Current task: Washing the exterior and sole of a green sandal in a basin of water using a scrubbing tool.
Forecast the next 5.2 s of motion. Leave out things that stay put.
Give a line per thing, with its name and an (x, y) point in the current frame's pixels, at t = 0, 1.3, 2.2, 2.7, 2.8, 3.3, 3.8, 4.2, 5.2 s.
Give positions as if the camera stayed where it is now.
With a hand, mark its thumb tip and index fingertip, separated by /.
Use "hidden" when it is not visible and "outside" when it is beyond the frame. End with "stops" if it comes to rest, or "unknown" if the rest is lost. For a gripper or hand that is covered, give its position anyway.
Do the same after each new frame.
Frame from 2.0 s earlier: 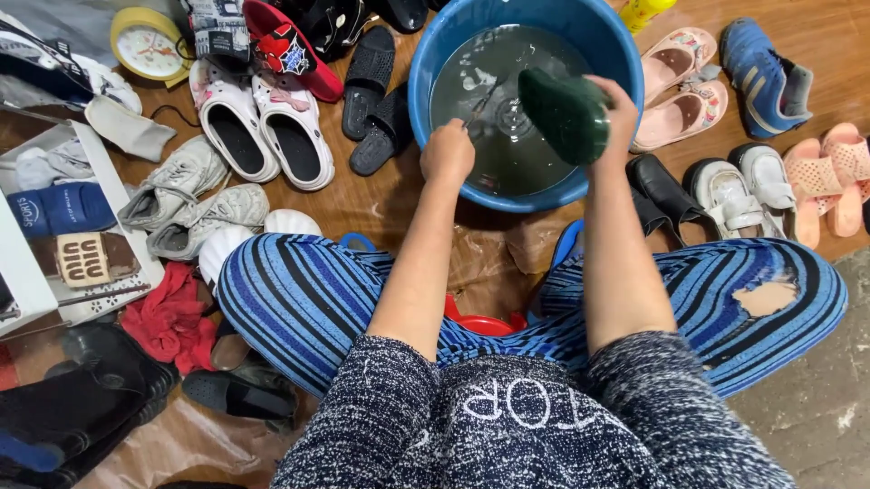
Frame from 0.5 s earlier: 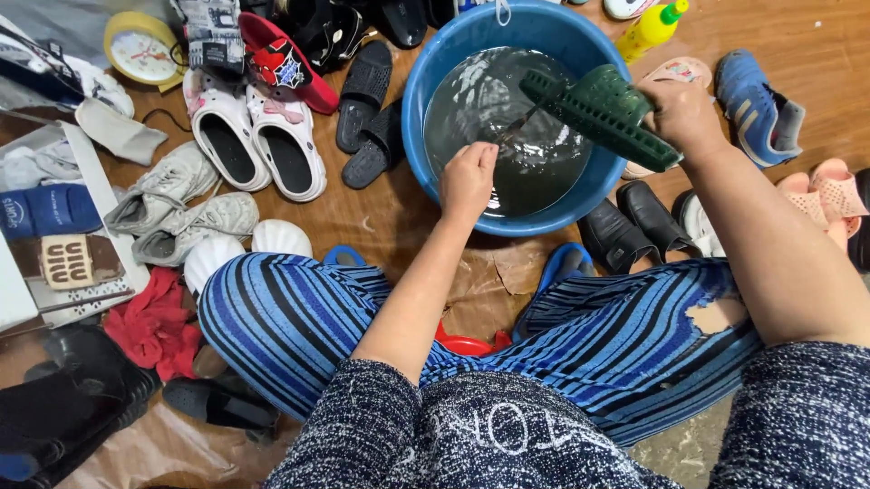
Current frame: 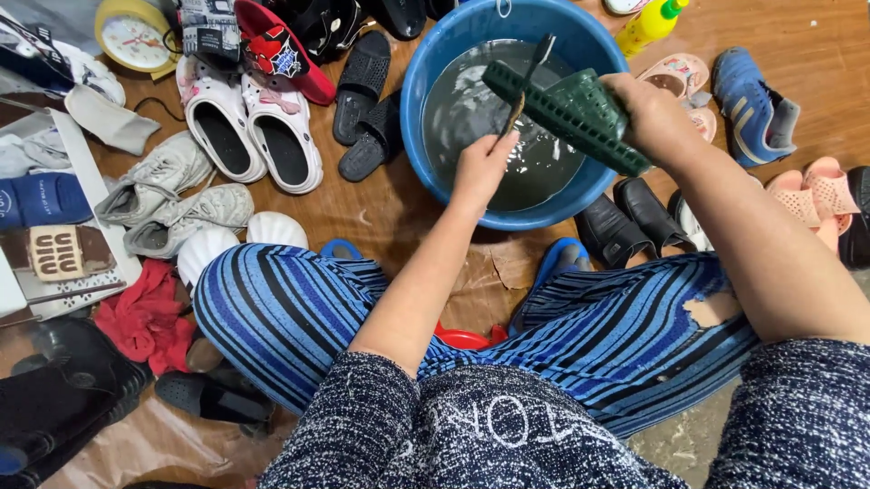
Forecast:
dark green slide sandal: (571, 117) (602, 111) (596, 105) (599, 112) (596, 112) (605, 99) (604, 101) (605, 109) (603, 89)
dark scrubbing toothbrush: (525, 92) (486, 122) (491, 82) (519, 92) (517, 93) (518, 87) (514, 93) (508, 96) (630, 162)
left hand: (512, 137)/(513, 157) (462, 138)/(452, 151) (471, 120)/(468, 142) (498, 128)/(489, 150) (498, 130)/(489, 154) (494, 127)/(486, 155) (497, 129)/(493, 156) (491, 129)/(491, 149) (586, 190)/(570, 203)
right hand: (615, 124)/(600, 84) (631, 127)/(620, 111) (629, 108)/(617, 99) (630, 114)/(618, 98) (626, 113)/(613, 101) (633, 101)/(625, 88) (634, 104)/(626, 89) (629, 105)/(621, 90) (637, 94)/(633, 79)

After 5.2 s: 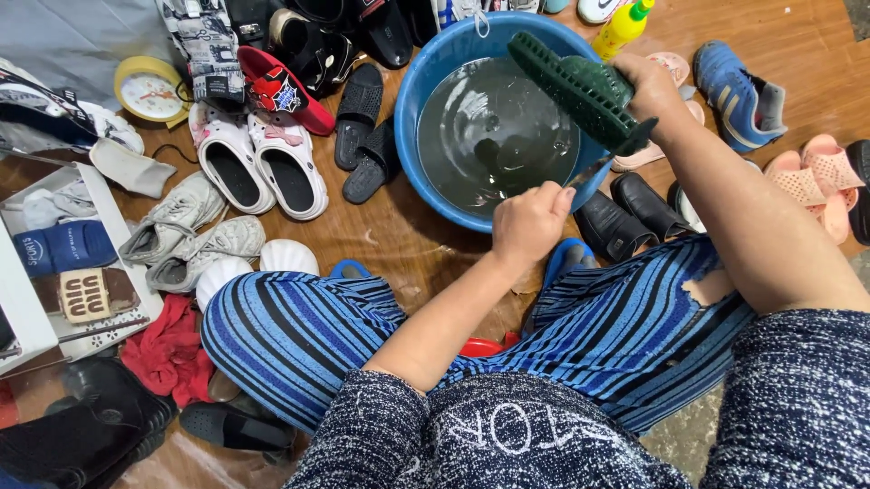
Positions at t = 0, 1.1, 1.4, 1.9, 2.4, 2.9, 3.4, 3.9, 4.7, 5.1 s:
dark green slide sandal: (578, 91) (570, 95) (571, 98) (577, 88) (590, 102) (585, 102) (588, 87) (586, 92) (581, 106) (582, 109)
dark scrubbing toothbrush: (605, 159) (551, 138) (522, 122) (533, 129) (506, 125) (483, 122) (561, 145) (532, 125) (491, 118) (484, 125)
left hand: (566, 189)/(553, 203) (529, 169)/(519, 187) (504, 159)/(496, 182) (513, 166)/(505, 184) (466, 190)/(467, 195) (463, 152)/(464, 162) (540, 167)/(537, 162) (510, 160)/(507, 164) (477, 152)/(476, 159) (475, 153)/(479, 160)
right hand: (611, 93)/(605, 79) (599, 88)/(592, 46) (617, 89)/(608, 30) (624, 71)/(616, 57) (642, 98)/(629, 82) (639, 102)/(621, 80) (630, 85)/(633, 76) (633, 89)/(627, 83) (623, 99)/(614, 84) (626, 96)/(616, 84)

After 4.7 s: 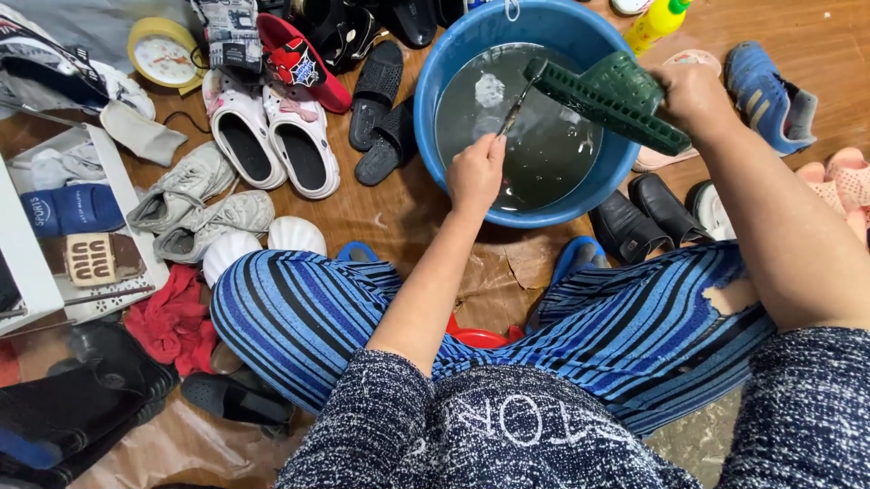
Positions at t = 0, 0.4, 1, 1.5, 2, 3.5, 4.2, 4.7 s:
dark green slide sandal: (608, 101) (609, 104) (607, 102) (607, 107) (618, 107) (600, 99) (583, 147) (543, 109)
dark scrubbing toothbrush: (517, 106) (508, 113) (550, 113) (539, 115) (497, 171) (571, 139) (565, 80) (551, 67)
left hand: (499, 141)/(497, 148) (498, 141)/(500, 149) (527, 150)/(520, 161) (515, 150)/(511, 162) (483, 188)/(482, 197) (556, 163)/(555, 164) (551, 126)/(550, 129) (546, 122)/(543, 117)
right hand: (652, 95)/(645, 79) (657, 93)/(647, 79) (652, 89)/(643, 79) (657, 96)/(640, 80) (669, 102)/(654, 85) (647, 98)/(640, 85) (593, 102)/(606, 104) (620, 85)/(611, 102)

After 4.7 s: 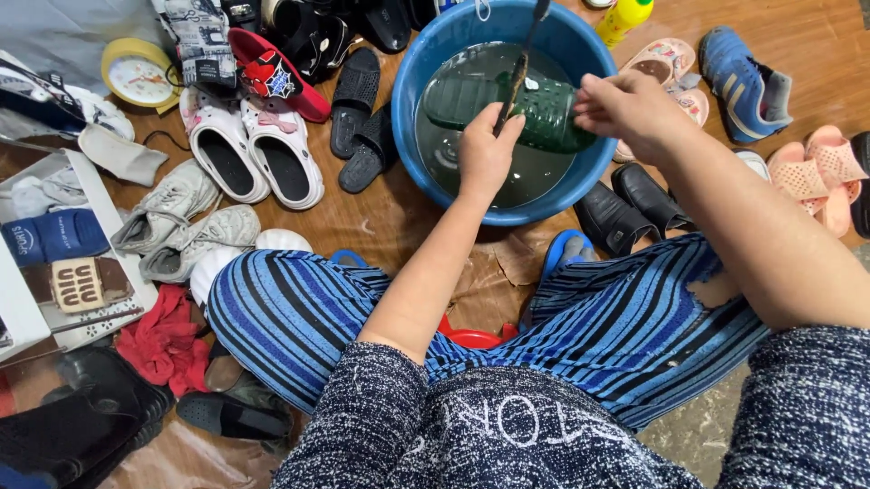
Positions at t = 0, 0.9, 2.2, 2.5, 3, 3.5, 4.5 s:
dark green slide sandal: (517, 109) (579, 66) (576, 65) (575, 65) (568, 69) (562, 72) (569, 71)
dark scrubbing toothbrush: (521, 68) (561, 132) (563, 135) (555, 133) (541, 119) (522, 92) (508, 91)
left hand: (519, 122)/(517, 117) (544, 159)/(543, 158) (547, 167)/(545, 165) (543, 164)/(539, 161) (529, 149)/(526, 151) (510, 137)/(511, 150) (498, 135)/(498, 151)
right hand: (589, 81)/(583, 98) (706, 12)/(594, 32) (701, 7)/(592, 30) (692, 13)/(589, 36) (665, 24)/(568, 45) (604, 59)/(576, 96) (596, 84)/(589, 97)

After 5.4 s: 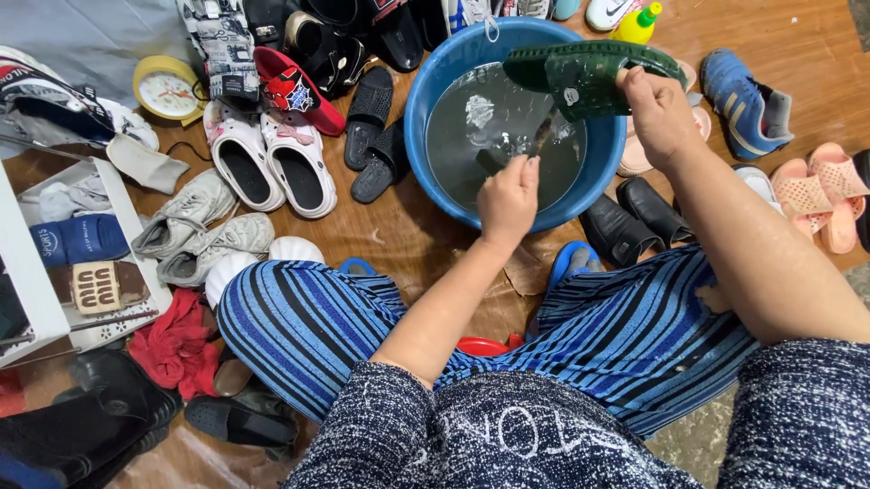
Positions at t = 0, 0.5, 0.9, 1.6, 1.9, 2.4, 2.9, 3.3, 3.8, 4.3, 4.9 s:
dark green slide sandal: (591, 76) (597, 75) (599, 85) (567, 97) (562, 105) (572, 101) (591, 85) (583, 96) (580, 91) (576, 80) (579, 78)
dark scrubbing toothbrush: (544, 130) (523, 124) (491, 185) (553, 101) (547, 106) (500, 114) (492, 111) (526, 104) (507, 108) (470, 113) (472, 106)
left hand: (531, 160)/(531, 169) (511, 164)/(514, 176) (479, 206)/(474, 213) (526, 143)/(526, 141) (520, 146)/(520, 144) (484, 149)/(493, 157) (482, 140)/(490, 149) (506, 143)/(512, 150) (500, 143)/(500, 149) (463, 145)/(472, 151) (463, 140)/(471, 148)
right hand: (634, 71)/(610, 94) (645, 62)/(620, 97) (639, 64)/(614, 93) (567, 129)/(565, 112) (551, 129)/(559, 123) (560, 125)/(565, 112) (588, 101)/(590, 94) (578, 108)/(579, 107) (579, 96)/(583, 91) (613, 91)/(602, 83) (618, 90)/(606, 92)

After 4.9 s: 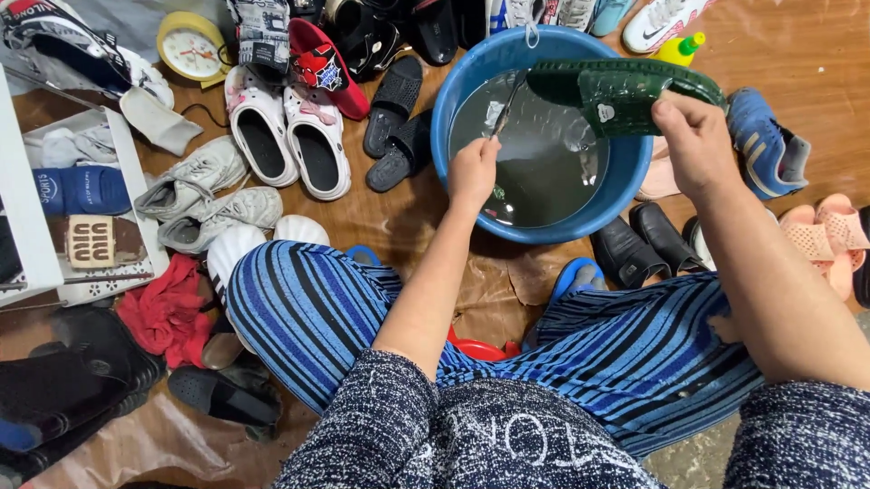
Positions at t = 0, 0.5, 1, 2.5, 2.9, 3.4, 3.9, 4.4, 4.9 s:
dark green slide sandal: (621, 94) (622, 99) (620, 108) (590, 125) (631, 119) (617, 105) (620, 113) (626, 121) (610, 139)
dark scrubbing toothbrush: (506, 109) (510, 112) (580, 124) hidden (604, 101) (568, 104) (575, 119) (581, 131) (587, 147)
left hand: (493, 142)/(498, 151) (496, 142)/(501, 150) (557, 146)/(561, 155) (679, 183)/(666, 190) (583, 135)/(575, 140) (545, 149)/(538, 159) (541, 157)/(539, 160) (541, 160)/(541, 163) (535, 166)/(535, 173)
right hand: (661, 110)/(646, 110) (648, 114)/(636, 113) (635, 121)/(629, 130) (622, 131)/(620, 147) (641, 151)/(642, 131) (613, 128)/(619, 148) (612, 127)/(615, 145) (611, 139)/(619, 155) (603, 160)/(599, 152)

